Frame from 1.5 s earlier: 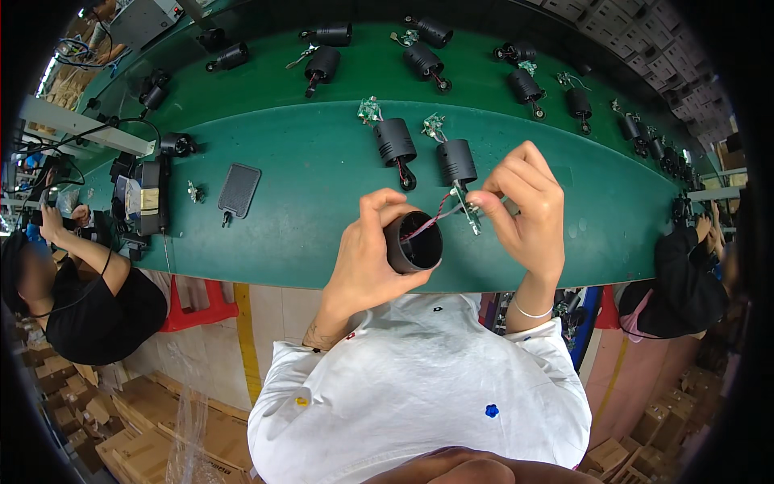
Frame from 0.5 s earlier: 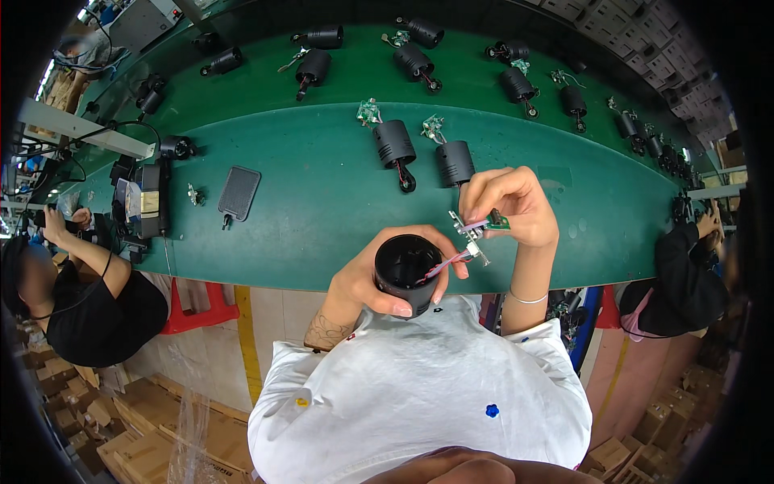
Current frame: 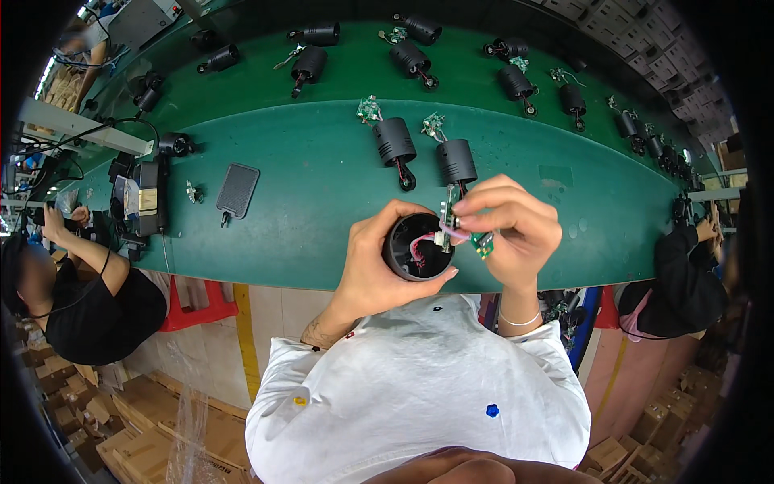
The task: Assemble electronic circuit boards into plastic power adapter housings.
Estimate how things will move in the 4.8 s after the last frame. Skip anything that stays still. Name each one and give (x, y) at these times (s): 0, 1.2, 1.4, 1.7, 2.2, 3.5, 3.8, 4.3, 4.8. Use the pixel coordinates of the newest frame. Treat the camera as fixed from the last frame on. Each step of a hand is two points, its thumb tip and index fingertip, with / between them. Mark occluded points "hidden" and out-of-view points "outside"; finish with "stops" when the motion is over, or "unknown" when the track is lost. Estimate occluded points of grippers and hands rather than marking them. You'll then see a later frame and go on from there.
black cylindrical housing with wired circuit boards: (418, 247) (411, 241) (403, 239) (403, 238) (409, 245) (411, 237) (414, 245) (421, 245) (414, 238)
left hand: (442, 274)/(430, 213) (443, 268)/(426, 206) (436, 261)/(420, 204) (433, 253)/(418, 200) (427, 246)/(423, 208) (432, 247)/(423, 209) (436, 247)/(430, 205) (443, 242)/(402, 164) (430, 249)/(376, 155)
right hand: (450, 233)/(462, 226) (436, 242)/(437, 242) (437, 249)/(435, 247) (437, 254)/(434, 251) (426, 258)/(410, 256) (440, 242)/(417, 233) (439, 251)/(423, 232) (430, 256)/(417, 215) (428, 253)/(432, 217)

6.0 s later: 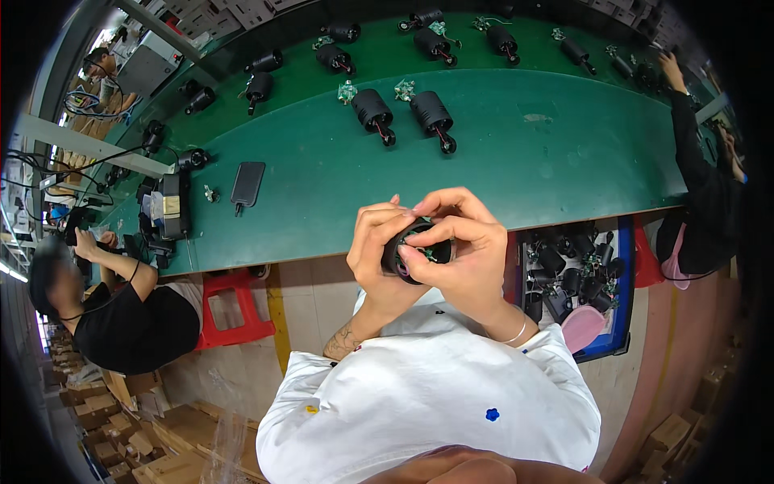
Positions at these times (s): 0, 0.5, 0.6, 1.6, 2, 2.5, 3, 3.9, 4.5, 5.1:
black cylindrical housing with wired circuit boards: (416, 250) (383, 214) (376, 193) (379, 144) (419, 116) (475, 67) (421, 17) stops
black cylindrical housing with wired circuit boards: (431, 42) (431, 42) (431, 42) (431, 42) (431, 42) (431, 42) (431, 42) (318, 42) (511, 79) (500, 118)
black cylindrical housing with wired circuit boards: (333, 57) (333, 57) (333, 57) (333, 57) (333, 57) (333, 57) (333, 57) (285, 57) (462, 75) hidden
left hand: (441, 241)/(417, 216) (415, 212)/(380, 188) (406, 195)/(372, 173) (407, 160)/(377, 132) (190, 216)/(191, 137) (113, 190)/(93, 175) (99, 233)/(80, 220) (105, 264)/(93, 249) (123, 252)/(113, 234) (110, 266)/(100, 237)
right hand: (407, 257)/(409, 247) (378, 227)/(374, 213) (372, 211)/(372, 195) (383, 170)/(393, 127) (443, 117)/(419, 114) (498, 67)/(474, 69) (440, 42)/(441, 39) (326, 77)/(339, 72) (518, 101)/(514, 104) (325, 103)/(321, 95)

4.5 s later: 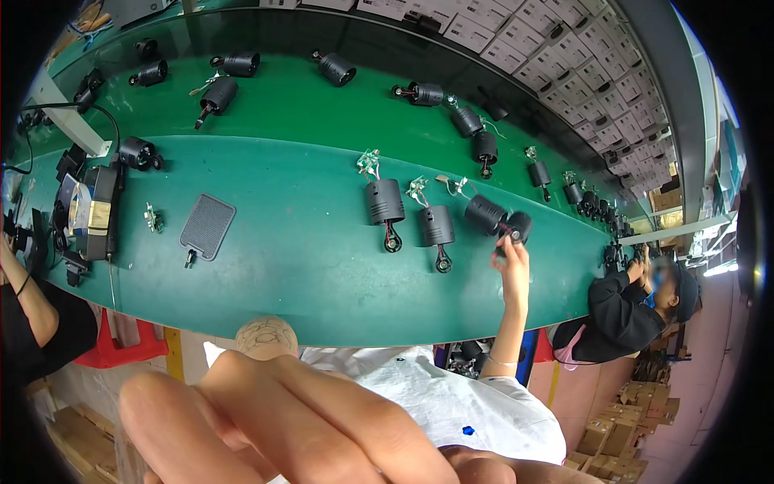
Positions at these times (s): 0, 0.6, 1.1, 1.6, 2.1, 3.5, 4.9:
black cylindrical housing with wired circuit boards: (516, 227) (521, 279) stops
black cylindrical housing with wired circuit boards: (485, 214) hidden hidden hidden hidden (500, 238) (500, 238)
black cylindrical housing with wired circuit boards: (219, 94) (219, 94) (221, 103) (202, 115) (287, 133) (472, 240) (472, 240)
black cylindrical housing with wired circuit boards: (485, 146) (485, 146) (485, 146) (485, 146) (485, 146) (466, 199) (402, 339)
left hand: (153, 460)/outside (133, 477)/outside outside (234, 405)/(549, 393) (368, 333)/(569, 378) (504, 237)/(500, 166) (448, 370)/(436, 300)
right hand: (506, 239)/(500, 236) (349, 187)/(344, 171) (220, 111)/(218, 86) (210, 118)/(191, 90) (310, 126)/(283, 114) (491, 230)/(518, 180) (417, 281)/(435, 298)

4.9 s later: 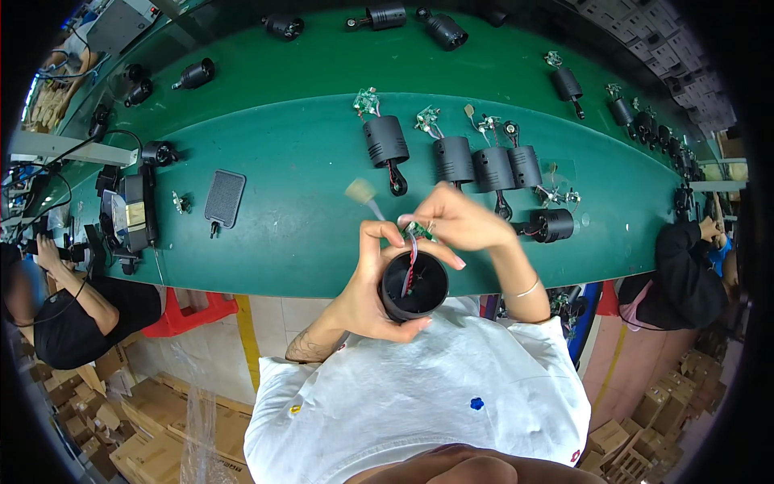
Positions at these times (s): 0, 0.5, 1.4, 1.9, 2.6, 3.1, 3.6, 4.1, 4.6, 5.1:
black cylindrical housing with wired circuit boards: (414, 284) (396, 265) (402, 244) (403, 247) (406, 245) (402, 211) (396, 198) (401, 187) (406, 216) (437, 253)
left hand: (429, 329)/(404, 247) (410, 292)/(377, 215) (433, 257)/(419, 211) (435, 232)/(414, 202) (425, 233)/(412, 203) (424, 203)/(399, 175) (409, 185)/(387, 167) (421, 183)/(388, 149) (429, 213)/(383, 156) (453, 247)/(423, 194)
right hand: (410, 223)/(434, 241) (436, 196)/(432, 183) (430, 243)/(428, 234) (410, 256)/(403, 254) (412, 246)/(406, 243) (399, 221)/(393, 181) (387, 203)/(382, 176) (400, 201)/(396, 164) (407, 227)/(398, 180) (422, 264)/(418, 216)

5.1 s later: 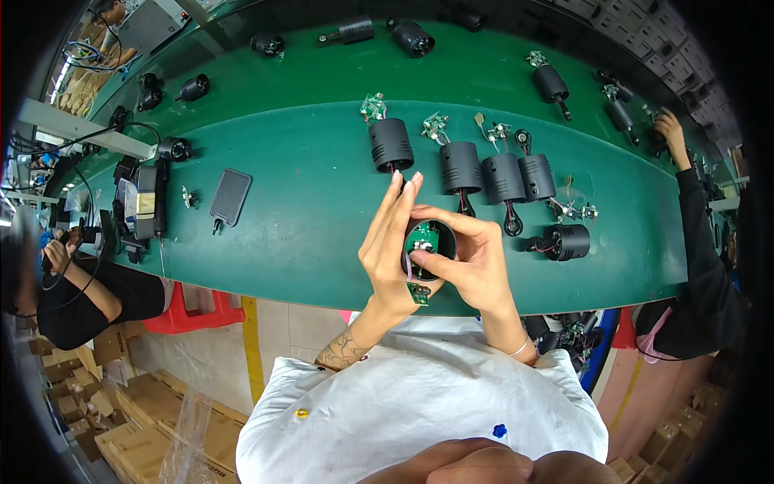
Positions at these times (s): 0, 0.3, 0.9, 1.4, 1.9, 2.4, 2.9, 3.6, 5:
black cylindrical housing with wired circuit boards: (428, 248) (438, 266) (415, 277) (425, 289) (419, 300) (428, 299) (423, 293) (429, 293) (415, 302)
left hand: (448, 246)/(413, 182) (457, 265)/(428, 197) (444, 262)/(407, 216) (441, 267)/(418, 244) (444, 283)/(416, 263) (440, 282)/(414, 269) (434, 274)/(413, 268) (433, 309)/(440, 259) (377, 290)/(372, 210)
right hand: (414, 262)/(411, 210) (422, 279)/(421, 224) (418, 321)/(424, 288) (444, 293)/(460, 274) (426, 310)/(439, 298) (413, 307)/(417, 297) (417, 300)/(426, 279) (423, 291)/(436, 236) (413, 316)/(404, 267)

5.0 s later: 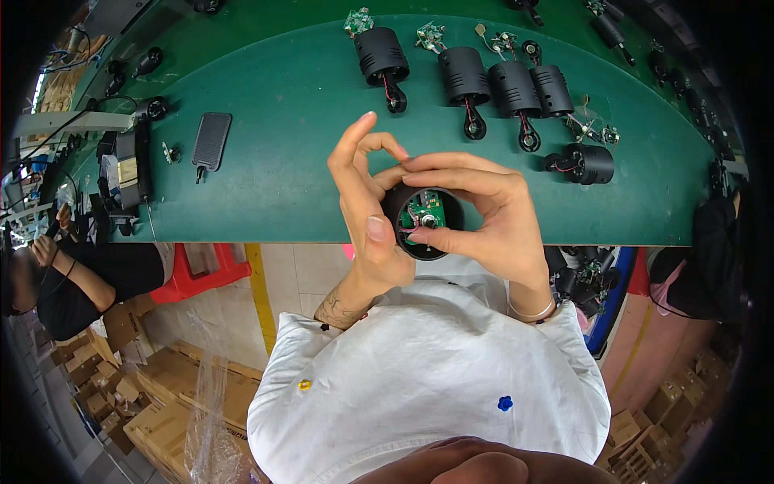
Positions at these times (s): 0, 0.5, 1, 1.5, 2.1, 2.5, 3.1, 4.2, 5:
black cylindrical housing with wired circuit boards: (424, 221) (425, 211) (397, 126) outside outside outside outside hidden hidden
black cylindrical housing with wired circuit boards: outside outside outside outside (436, 48) (499, 272) (495, 300) (456, 282) (437, 309)
left hand: (373, 208)/(362, 114) (385, 176)/(379, 107) (375, 85)/(367, 40) outside (404, 144)/(422, 108) (463, 297)/(502, 225) (476, 333)/(507, 269) (468, 322)/(478, 240) (398, 347)/(477, 300)
right hand: (423, 245)/(408, 182) (416, 234)/(408, 173) (431, 184)/(426, 132) (491, 83)/(490, 56) (482, 135)/(469, 109) (533, 160)/(522, 129) (496, 203)/(486, 193) (523, 226)/(540, 215) (548, 268)/(559, 272)

